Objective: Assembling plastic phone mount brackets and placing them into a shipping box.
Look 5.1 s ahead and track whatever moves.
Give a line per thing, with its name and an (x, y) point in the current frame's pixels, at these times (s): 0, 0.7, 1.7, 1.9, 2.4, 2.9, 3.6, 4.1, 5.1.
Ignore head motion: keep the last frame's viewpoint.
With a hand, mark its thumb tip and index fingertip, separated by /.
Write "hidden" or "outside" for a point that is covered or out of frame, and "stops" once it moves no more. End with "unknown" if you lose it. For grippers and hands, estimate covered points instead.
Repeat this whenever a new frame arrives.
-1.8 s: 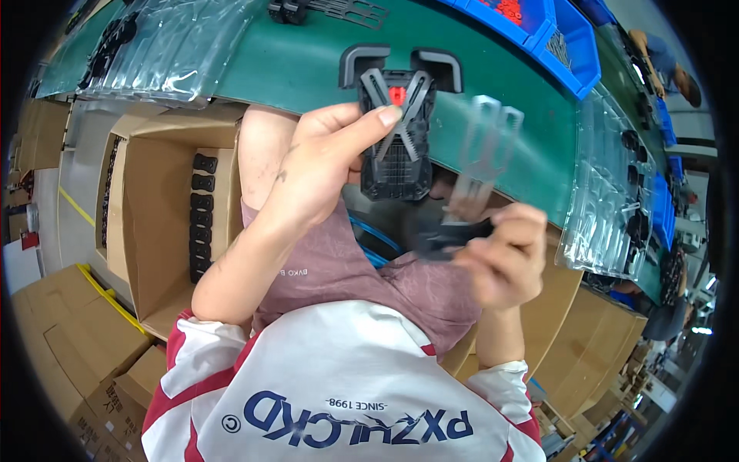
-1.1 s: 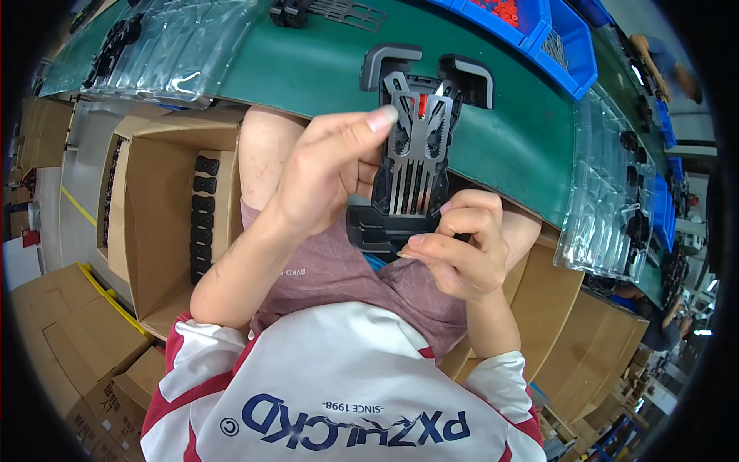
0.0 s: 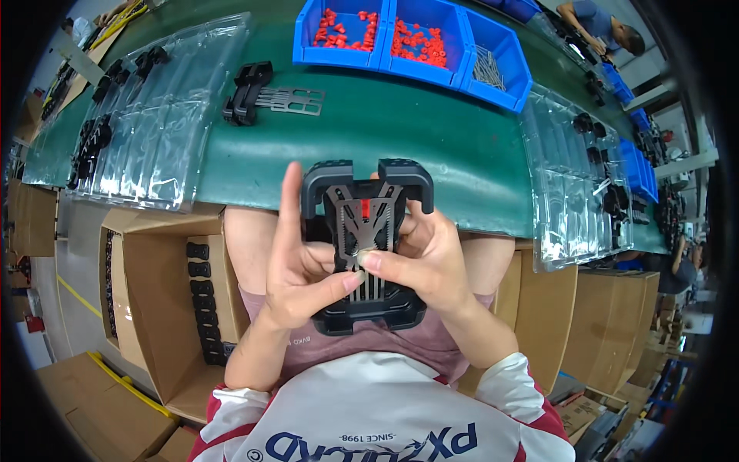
black phone mount body with corner arms: (366, 231) (304, 246) (343, 254) (348, 252) (362, 257) (366, 255) (339, 260) (334, 267) (343, 257)
black bottom clamp with slotted metal plate: (368, 281) (311, 294) (348, 304) (356, 303) (364, 318) (367, 312) (344, 303) (336, 312) (347, 305)
small red gear: hidden hidden (432, 196) (380, 240) (346, 278) (350, 277) (328, 273) (321, 281) (329, 268)
left hand: (355, 279)/(303, 176) (295, 289)/(234, 202) (333, 295)/(274, 202) (338, 298)/(277, 202) (347, 310)/(305, 209) (355, 301)/(288, 210) (330, 303)/(279, 212) (322, 308)/(267, 217) (330, 295)/(272, 205)
right hand: (368, 262)/(373, 192) (408, 43)/(408, 39) (422, 219)/(420, 187) (384, 253)/(381, 215) (354, 289)/(352, 279) (358, 280)/(357, 271) (420, 56)/(428, 29) (417, 48)/(419, 45) (423, 217)/(416, 202)

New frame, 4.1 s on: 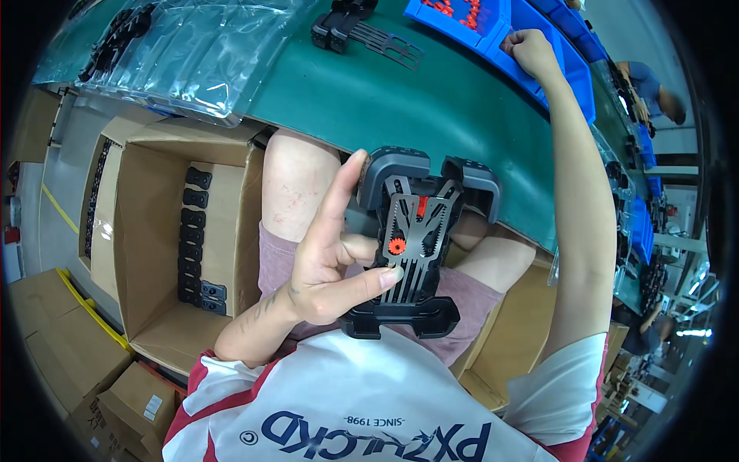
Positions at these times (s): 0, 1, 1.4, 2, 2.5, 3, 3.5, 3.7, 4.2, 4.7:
black phone mount body with corner arms: (416, 233) (425, 224) (444, 230) (443, 238) (444, 239) (439, 224) (402, 226) (397, 218) (395, 222) (404, 216)
black bottom clamp with slotted metal plate: (406, 284) (415, 277) (434, 280) (434, 286) (437, 279) (436, 273) (404, 273) (398, 266) (396, 270) (405, 263)
small red gear: (396, 246) (406, 233) (426, 240) (426, 246) (428, 251) (424, 234) (387, 236) (382, 228) (380, 230) (390, 225)
small red gear: hidden (497, 209) (474, 251) (454, 251) (451, 245) (448, 239) (416, 238) (410, 229) (407, 232) (417, 225)
thin metal springs: hidden hidden hidden hidden hidden hidden hidden hidden (577, 71) (519, 151)
left hand: (384, 276)/(346, 155) (399, 263)/(353, 142) (419, 268)/(380, 148) (417, 270)/(373, 147) (406, 272)/(389, 158) (416, 262)/(383, 136) (382, 259)/(334, 140) (379, 255)/(331, 139) (379, 257)/(330, 146) (387, 251)/(334, 147)
right hand: (504, 43)/(504, 41) (508, 206)/(504, 189) (464, 257)/(480, 235) (449, 267)/(475, 247) (446, 258)/(460, 261) (463, 240)/(462, 239) (558, 76)/(562, 75) (562, 76)/(564, 79) (593, 76)/(585, 74) (519, 152)/(525, 138)

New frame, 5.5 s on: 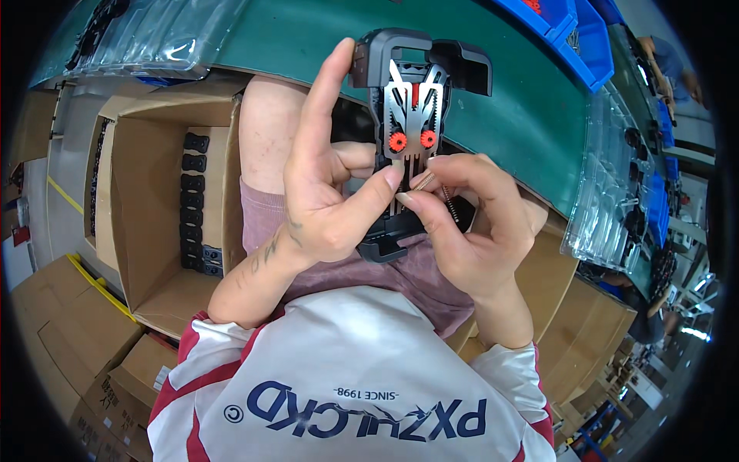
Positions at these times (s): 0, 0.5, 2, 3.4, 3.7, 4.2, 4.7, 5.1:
black phone mount body with corner arms: (413, 129) (412, 126) (453, 133) (465, 147) (436, 124) (384, 114) (387, 170) (424, 196)
black bottom clamp with slotted metal plate: (406, 194) (406, 196) (447, 191) (468, 195) (449, 171) (424, 150) hidden hidden
small red gear: (397, 142) (397, 142) (436, 143) (453, 151) (423, 130) (379, 132) hidden hidden
small red gear: (428, 139) (427, 137) (467, 144) (477, 151) (449, 126) (403, 108) hidden hidden
thin metal springs: (425, 182) (413, 184) (451, 183) (464, 192) (445, 170) (419, 148) hidden hidden
black plastic cover plate: hidden hidden hidden (471, 268) (527, 281) (580, 229) (492, 211) (480, 234)
left hand: (388, 175)/(330, 51) (393, 174)/(331, 53) (421, 174)/(377, 56) (451, 179)/(442, 111) (424, 166)/(421, 105) (387, 161)/(382, 130) (388, 193)/(384, 156) (413, 218)/(412, 145)
right hand: (417, 197)/(428, 169) (419, 207)/(418, 179) (475, 203)/(489, 175) (483, 267)/(473, 266) (529, 287)/(517, 269) (575, 272)/(570, 173) (414, 201)/(477, 126) (423, 192)/(463, 125)

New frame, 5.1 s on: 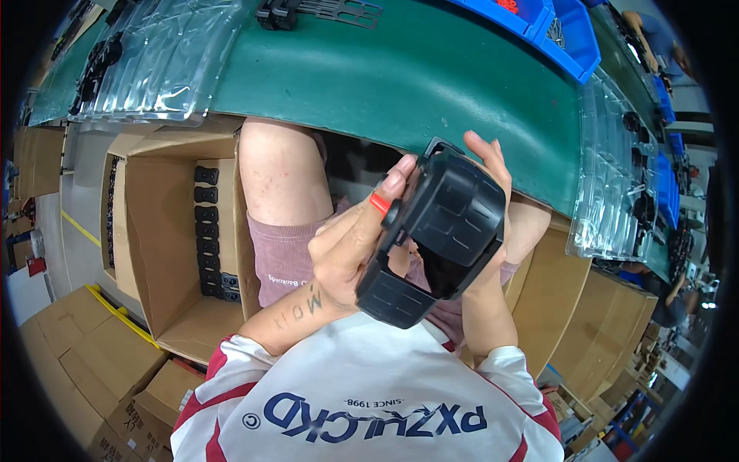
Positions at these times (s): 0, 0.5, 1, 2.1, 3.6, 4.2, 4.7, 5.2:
black phone mount body with corner arms: (410, 225) (402, 224) (385, 198) (354, 192) (635, 45) hidden hidden hidden
black plastic cover plate: (460, 256) (422, 230) (387, 205) hidden hidden hidden hidden hidden
black plastic mount base: hidden hidden hidden hidden hidden (255, 282) (250, 279) (253, 216)
left hand: (403, 244)/(395, 182) (408, 244)/(394, 186) (377, 218)/(382, 182) (412, 217)/(357, 112) (342, 235)/(353, 187) (279, 275)/(272, 269) (269, 279)/(264, 274) (258, 217)/(261, 210)
right hand: (408, 222)/(439, 160) (409, 214)/(420, 169) (402, 220)/(429, 237) (441, 185)/(476, 115) (635, 57)/(657, 69) outside outside outside

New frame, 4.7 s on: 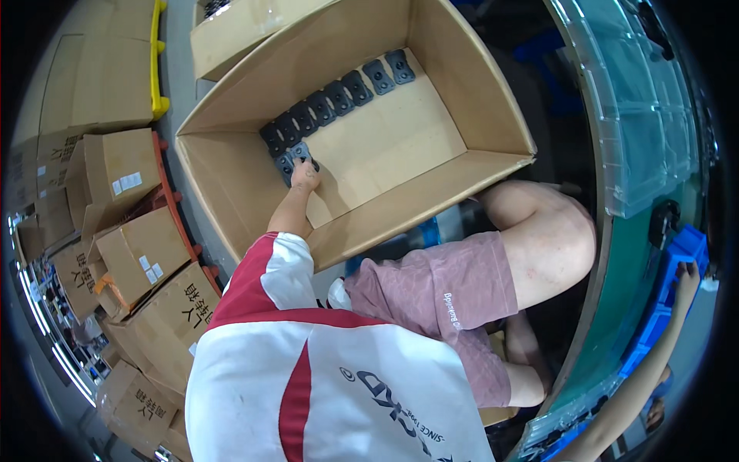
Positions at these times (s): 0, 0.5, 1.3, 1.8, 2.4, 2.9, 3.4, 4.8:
black plastic mount base: (301, 156) (420, 150) (580, 324) (581, 379) (582, 367) (585, 366) (592, 358) (665, 69)
red plastic button: hidden hidden (570, 312) (560, 343) (568, 337) (570, 337) (574, 332) hidden
black corner arm with metal rack: hidden hidden hidden hidden (577, 396) (573, 410) (575, 345) hidden
left hand: (312, 173)/(311, 163) (406, 146)/(413, 146) (578, 271)/(573, 280) (562, 365)/(573, 334) (560, 348)/(571, 325) (560, 346)/(569, 328) (576, 324)/(572, 316) unknown
right hand: (685, 266)/(686, 261) (683, 331)/(683, 319) (560, 321)/(569, 317) (555, 347)/(566, 340) (574, 400)/(577, 400) (574, 413)/(585, 404) (577, 355)/(590, 338) (594, 321)/(620, 314)

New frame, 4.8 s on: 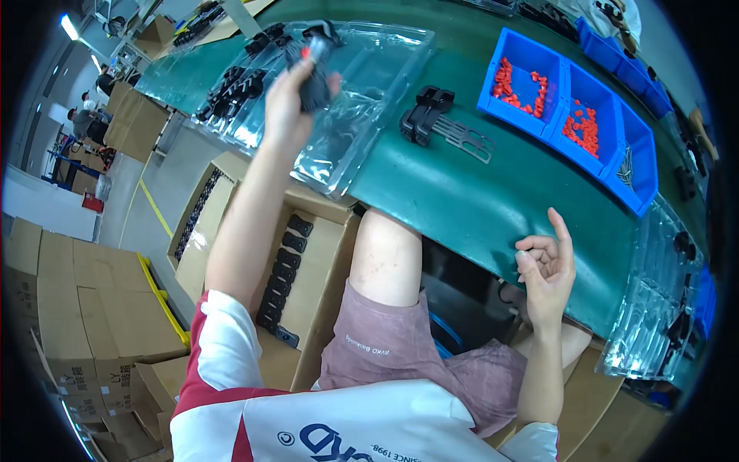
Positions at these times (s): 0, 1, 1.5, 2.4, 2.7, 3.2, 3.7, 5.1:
black plastic mount base: (313, 79) (480, 308) (470, 325) (454, 320) (404, 279) (425, 272) (472, 270) (489, 295)
red plastic button: (306, 53) (493, 304) (489, 311) (470, 306) (408, 253) (429, 245) (475, 240) (496, 273)
black corner arm with metal rack: (322, 36) (530, 319) (515, 325) (499, 317) (433, 235) (453, 225) (501, 217) (533, 264)
black corner arm with metal rack: hidden (518, 251) (496, 284) (464, 284) (387, 229) (409, 220) (455, 211) (475, 239)
black bottom clamp with slotted metal plate: (433, 127) (433, 127) hidden hidden (422, 132) (517, 217) (468, 300) (467, 332)
left hand: (306, 64)/(313, 63) (486, 314)/(494, 300) (464, 327)/(472, 320) (454, 314)/(453, 316) (403, 263)/(403, 280) (417, 257)/(426, 259) (465, 250)/(470, 263) (466, 323)/(474, 237)
right hand: (519, 256)/(550, 212) (525, 273)/(529, 248) (508, 292)/(505, 271) (476, 279)/(466, 254) (424, 157)/(433, 138) (511, 250)/(526, 234) (472, 340)/(481, 333) (484, 313)/(513, 255)

